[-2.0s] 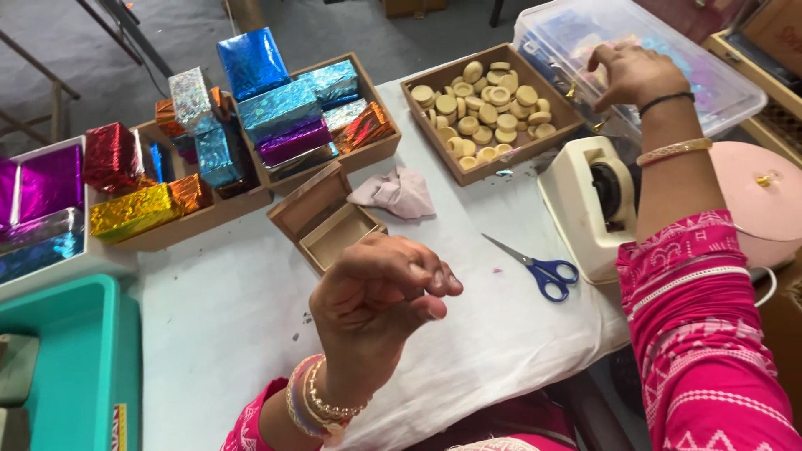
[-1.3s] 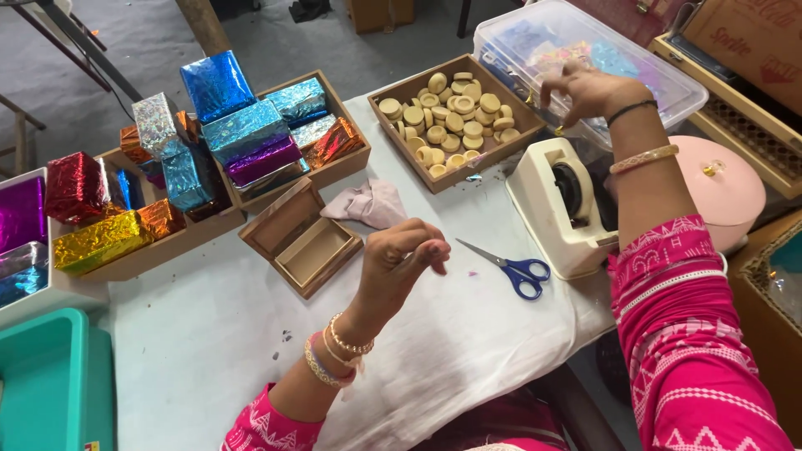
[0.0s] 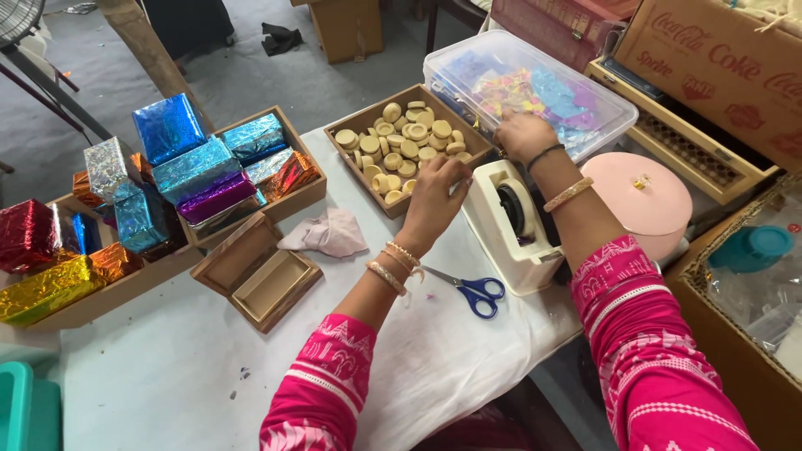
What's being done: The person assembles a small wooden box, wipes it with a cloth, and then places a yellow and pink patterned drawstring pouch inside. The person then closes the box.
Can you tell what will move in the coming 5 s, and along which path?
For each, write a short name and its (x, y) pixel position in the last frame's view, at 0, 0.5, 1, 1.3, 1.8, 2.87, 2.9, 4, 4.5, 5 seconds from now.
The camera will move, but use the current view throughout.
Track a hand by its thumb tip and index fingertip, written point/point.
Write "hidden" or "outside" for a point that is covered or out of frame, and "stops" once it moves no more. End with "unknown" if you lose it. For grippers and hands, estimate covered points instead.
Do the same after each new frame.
left hand: (469, 182)/(468, 176) (475, 164)/(473, 159) (500, 141)/(490, 145) (515, 145)/(499, 153) (515, 146)/(498, 156) (508, 146)/(500, 145) (508, 147)/(497, 150) (481, 139)/(488, 107) (482, 141)/(491, 107) (482, 123)/(475, 111)
right hand: (512, 148)/(499, 147) (513, 150)/(499, 143) (528, 155)/(507, 121) (529, 152)/(509, 124) (524, 158)/(503, 125) (509, 161)/(496, 125) (509, 160)/(494, 125) (495, 137)/(488, 133) (496, 144)/(494, 139) (519, 156)/(513, 119)

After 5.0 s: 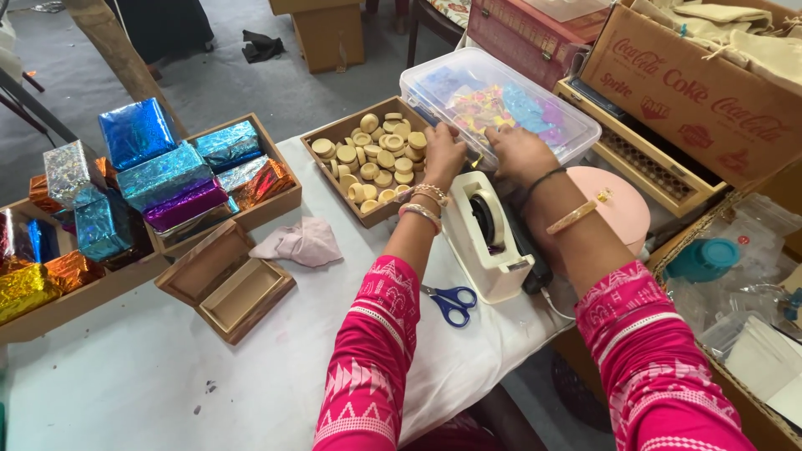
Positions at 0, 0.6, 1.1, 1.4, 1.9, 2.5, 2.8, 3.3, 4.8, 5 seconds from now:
clear plastic storage box lid: (499, 106) (499, 108) (500, 107) (499, 106) (498, 108) (500, 106) (500, 106) (499, 110) (488, 88) (487, 81)
round pink lid with gold knob: (604, 205) (604, 205) (604, 205) (604, 205) (604, 205) (604, 205) (604, 205) (604, 205) (582, 217) (578, 213)
left hand: (462, 142)/(455, 130) (466, 167)/(464, 157) (490, 160)/(475, 167) (493, 159)/(479, 169) (491, 160)/(485, 164) (492, 156)/(477, 168) (491, 155)/(475, 164) (474, 141)/(467, 149) (577, 224)/(588, 182) (587, 201)/(600, 171)
right hand: (498, 176)/(492, 140) (501, 180)/(494, 142) (508, 178)/(497, 142) (507, 178)/(495, 142) (506, 179)/(493, 144) (504, 180)/(491, 142) (504, 180)/(491, 143) (492, 176)/(494, 141) (508, 142)/(511, 118) (514, 135)/(518, 110)

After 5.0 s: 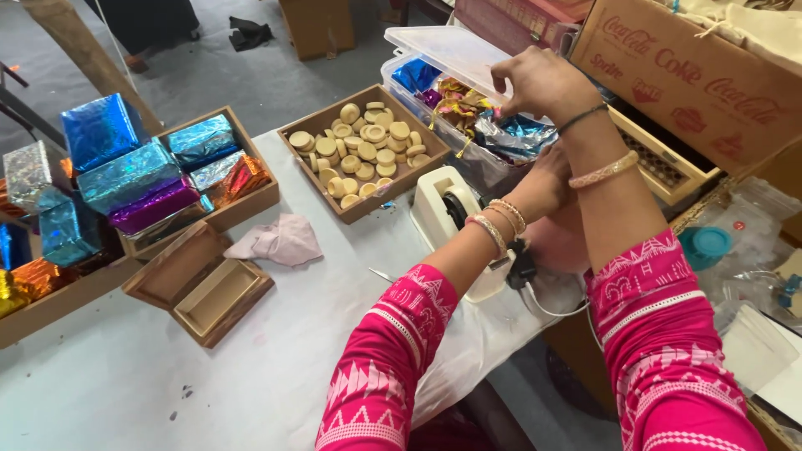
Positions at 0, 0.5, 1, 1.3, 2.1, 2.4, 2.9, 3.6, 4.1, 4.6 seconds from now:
clear plastic storage box lid: (470, 60) (477, 47) (489, 42) (493, 29) (498, 25) (498, 33) (497, 49) (498, 60) (494, 71) (481, 97)
round pink lid with gold knob: (566, 198) (505, 166) (442, 77) (455, 74) (445, 95) stops
yellow and pink drawstring pouch: hidden hidden hidden hidden (493, 81) (496, 85) (494, 86) (447, 88) (428, 135) (383, 160)
left hand: (578, 185)/(590, 153) (497, 150)/(497, 135) (436, 62)/(424, 59) (450, 62)/(437, 57) (498, 112)/(496, 88) (494, 116)/(491, 79) (490, 71)/(491, 69) (432, 80)/(437, 74) (429, 141)/(425, 125) (382, 168)/(380, 143)
right hand: (500, 118)/(504, 91) (520, 86)/(515, 60) (531, 65)/(529, 57) (534, 48)/(531, 48) (508, 87)/(510, 73) (512, 93)/(513, 86) (501, 113)/(507, 69) (491, 114)/(501, 103) (487, 144)/(476, 123) (440, 158)/(433, 149)

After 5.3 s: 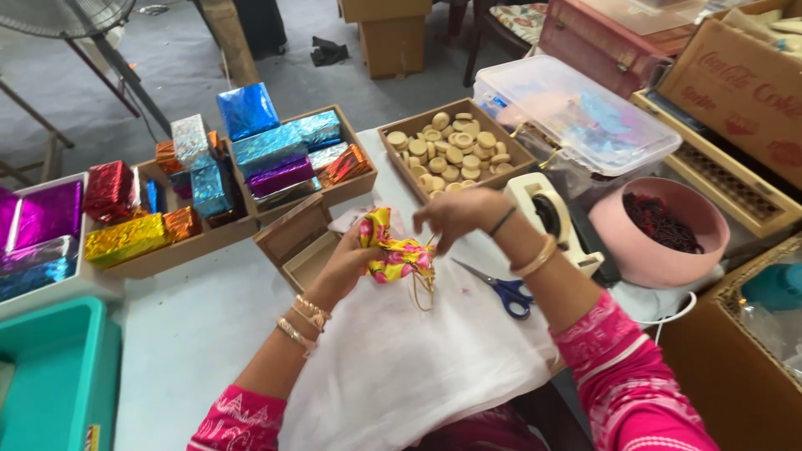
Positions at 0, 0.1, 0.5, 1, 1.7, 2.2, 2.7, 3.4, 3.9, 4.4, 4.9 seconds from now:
yellow and pink drawstring pouch: (395, 252) (385, 257) (338, 283) (348, 294) (346, 293) (329, 293) (336, 301) (348, 307) stops
left hand: (387, 253)/(389, 223) (378, 257)/(375, 223) (388, 273)/(373, 255) (362, 259)/(354, 249) (350, 254)/(345, 248) (357, 257)/(356, 250) (390, 276)/(386, 264) outside unknown
right hand: (442, 254)/(421, 233) (422, 268)/(401, 255) (387, 259)/(374, 259) (375, 263)/(368, 253) (368, 270)/(362, 265) (376, 300)/(383, 291) (376, 298)/(368, 287) (381, 297)/(382, 286) (382, 295)/(380, 286) (384, 299)/(385, 287) (385, 298)/(389, 288)

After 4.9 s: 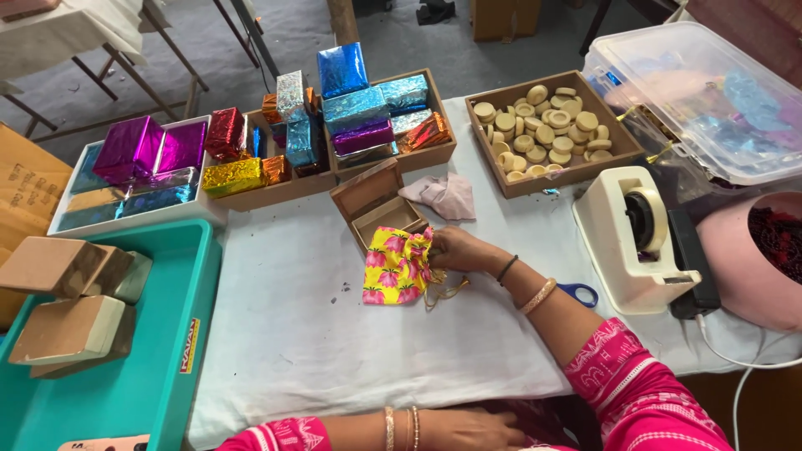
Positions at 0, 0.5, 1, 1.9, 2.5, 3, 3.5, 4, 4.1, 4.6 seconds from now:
yellow and pink drawstring pouch: (397, 266) (396, 265) (417, 265) (411, 279) (428, 236) (426, 237) (421, 246) (422, 256) (421, 256) (445, 201)
left hand: outside/(513, 449) (450, 444)/(448, 440) (422, 231)/(422, 213) (425, 237)/(426, 227) (406, 220)/(403, 205) (396, 208)/(393, 203) (399, 214)/(399, 206) (398, 218)/(403, 207) (399, 218)/(402, 207) (388, 204)/(390, 195)
right hand: (429, 264)/(436, 254) (431, 262)/(434, 253) (433, 240)/(422, 234) (434, 262)/(425, 257) (445, 225)/(437, 222) (437, 231)/(434, 223) (427, 262)/(422, 247) (433, 268)/(428, 250) (430, 273)/(422, 253) (441, 219)/(431, 196)

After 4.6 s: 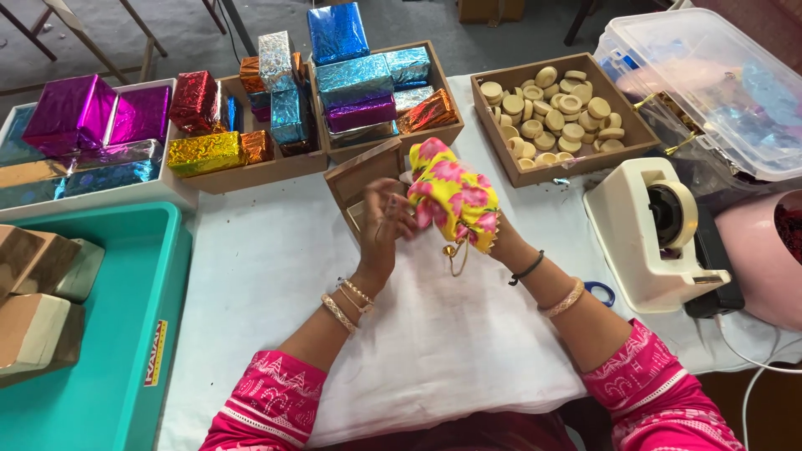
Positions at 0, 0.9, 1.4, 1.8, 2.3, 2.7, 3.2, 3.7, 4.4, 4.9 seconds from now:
yellow and pink drawstring pouch: (454, 198) (442, 216) (442, 218) (439, 229) (438, 234) (438, 233) (443, 216) (440, 215) (444, 208) (435, 200)
left hand: (397, 200)/(398, 189) (415, 212)/(413, 203) (393, 215)/(399, 215) (397, 217)/(401, 212) (410, 222)/(410, 205) (410, 222)/(407, 198) (416, 211)/(417, 191) (422, 225)/(406, 185) (412, 210)/(398, 190) (393, 205)/(381, 189)
right hand: (449, 217)/(438, 192) (443, 207)/(430, 204) (452, 201)/(437, 191) (450, 199)/(434, 196) (441, 211)/(425, 213) (430, 234)/(422, 216) (452, 202)/(435, 186) (441, 223)/(447, 198) (456, 192)/(441, 182) (469, 201)/(470, 186)

